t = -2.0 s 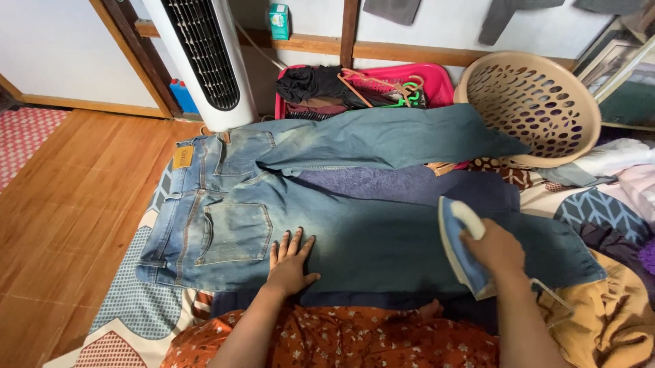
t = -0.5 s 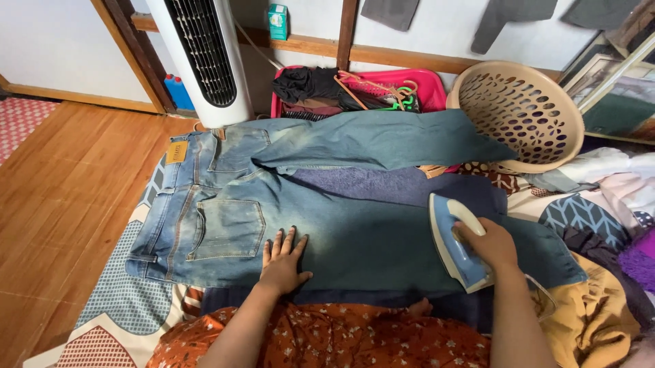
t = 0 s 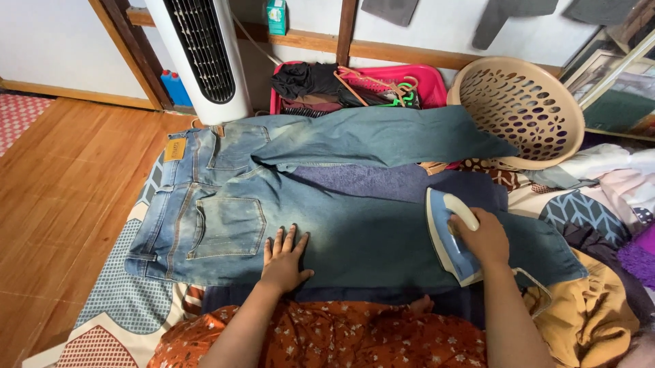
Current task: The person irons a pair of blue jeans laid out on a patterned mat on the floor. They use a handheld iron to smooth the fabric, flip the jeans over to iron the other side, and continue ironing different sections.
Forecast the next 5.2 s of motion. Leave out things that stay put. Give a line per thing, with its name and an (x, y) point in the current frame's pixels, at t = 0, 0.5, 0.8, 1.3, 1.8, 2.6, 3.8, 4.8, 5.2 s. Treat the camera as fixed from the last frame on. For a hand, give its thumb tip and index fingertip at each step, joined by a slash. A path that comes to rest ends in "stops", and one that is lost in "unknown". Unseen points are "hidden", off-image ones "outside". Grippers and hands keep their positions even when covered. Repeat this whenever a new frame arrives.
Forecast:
blue and white clothes iron: (452, 234) (445, 235) (448, 233) (447, 233) (448, 233) (447, 233) (438, 250) (460, 238) (469, 254)
right hand: (451, 218)/(466, 212) (442, 221)/(455, 212) (444, 217)/(461, 209) (444, 218)/(461, 211) (444, 218)/(462, 211) (445, 218)/(462, 211) (437, 246)/(439, 223) (467, 235)/(476, 213) (483, 247)/(481, 232)

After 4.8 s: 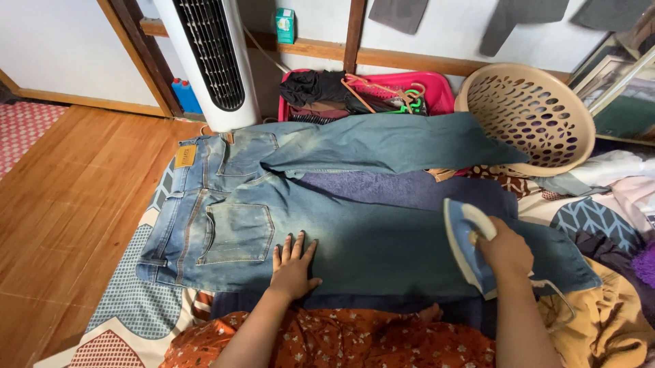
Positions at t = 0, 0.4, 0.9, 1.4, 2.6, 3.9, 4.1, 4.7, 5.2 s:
blue and white clothes iron: (470, 245) (478, 261) (478, 263) (501, 246) (475, 252) (476, 252) (476, 253) (475, 252) (464, 253)
right hand: (477, 242)/(485, 220) (493, 255)/(490, 239) (487, 253)/(489, 236) (509, 237)/(526, 236) (476, 237)/(491, 228) (477, 237)/(493, 229) (476, 237)/(492, 229) (474, 237)/(491, 227) (462, 241)/(477, 227)

